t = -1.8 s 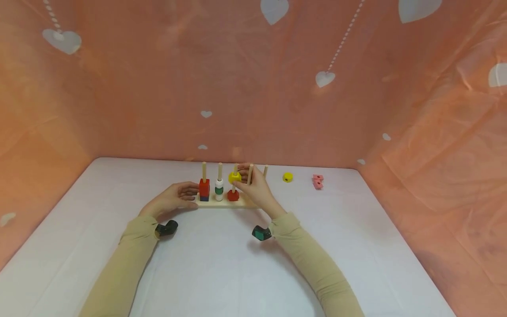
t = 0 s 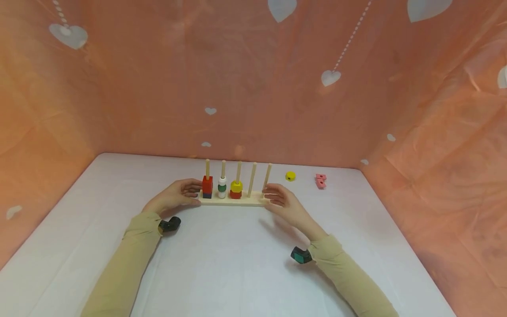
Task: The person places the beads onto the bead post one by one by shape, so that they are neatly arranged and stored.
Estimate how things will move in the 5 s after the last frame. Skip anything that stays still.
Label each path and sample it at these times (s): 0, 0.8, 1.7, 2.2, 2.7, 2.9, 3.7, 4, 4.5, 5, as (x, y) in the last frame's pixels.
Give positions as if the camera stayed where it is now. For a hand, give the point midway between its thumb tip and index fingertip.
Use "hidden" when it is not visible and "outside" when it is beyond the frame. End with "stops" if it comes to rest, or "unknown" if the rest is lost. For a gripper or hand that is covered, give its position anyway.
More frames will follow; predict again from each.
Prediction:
yellow bead: (291, 176) (291, 176) (290, 176) (290, 176) (289, 178) (289, 178) (290, 159) (279, 152) (261, 149) (245, 154)
right hand: (262, 195) (295, 178) (288, 175) (287, 176) (287, 178) (288, 177) (286, 159) (276, 151) (259, 149) (240, 154)

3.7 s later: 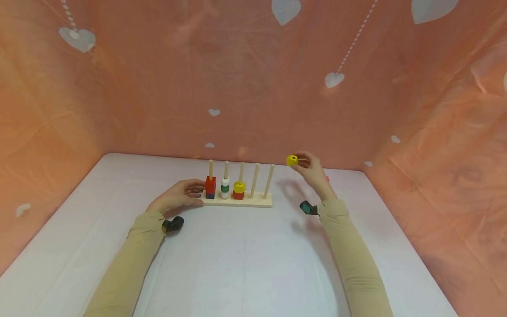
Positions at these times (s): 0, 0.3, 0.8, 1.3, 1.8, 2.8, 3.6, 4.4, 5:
yellow bead: (292, 160) (282, 154) (264, 150) (247, 155) (243, 159) (241, 171) (240, 180) stops
right hand: (289, 160) (279, 153) (261, 150) (243, 155) (239, 159) (240, 170) (239, 178) (262, 189) (314, 184)

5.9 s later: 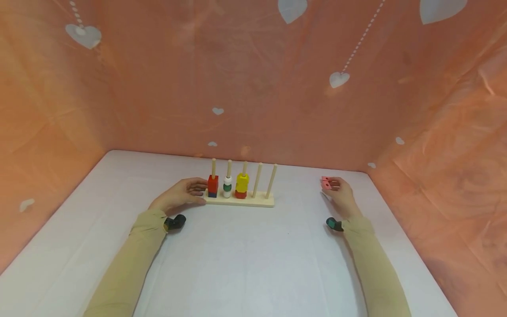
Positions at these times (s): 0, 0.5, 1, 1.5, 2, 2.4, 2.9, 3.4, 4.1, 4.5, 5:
pink flat bead: (326, 185) (324, 187) (324, 186) (320, 180) (306, 166) (291, 159) (271, 155) (260, 159) (260, 162) (258, 173) (255, 191)
right hand: (323, 183) (319, 184) (319, 183) (315, 179) (300, 167) (287, 159) (266, 155) (256, 160) (256, 163) (254, 175) (251, 192)

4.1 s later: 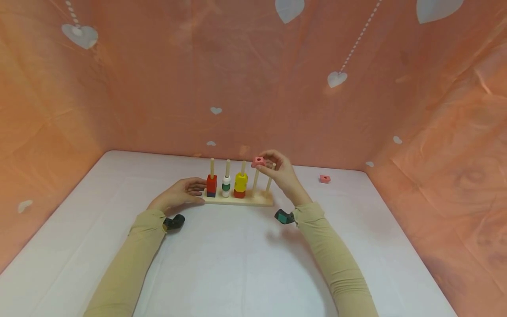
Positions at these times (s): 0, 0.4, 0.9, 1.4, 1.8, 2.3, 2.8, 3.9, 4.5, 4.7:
pink flat bead: (258, 161) (256, 172) (254, 191) (252, 194) stops
pink flat bead: (325, 179) (325, 179) (325, 179) (325, 179) (325, 179) (325, 179) (325, 179) (324, 181) (319, 170) (313, 163)
right hand: (254, 162) (253, 174) (249, 191) (250, 194) (274, 184) (319, 175) (321, 176) (318, 180) (314, 169) (309, 161)

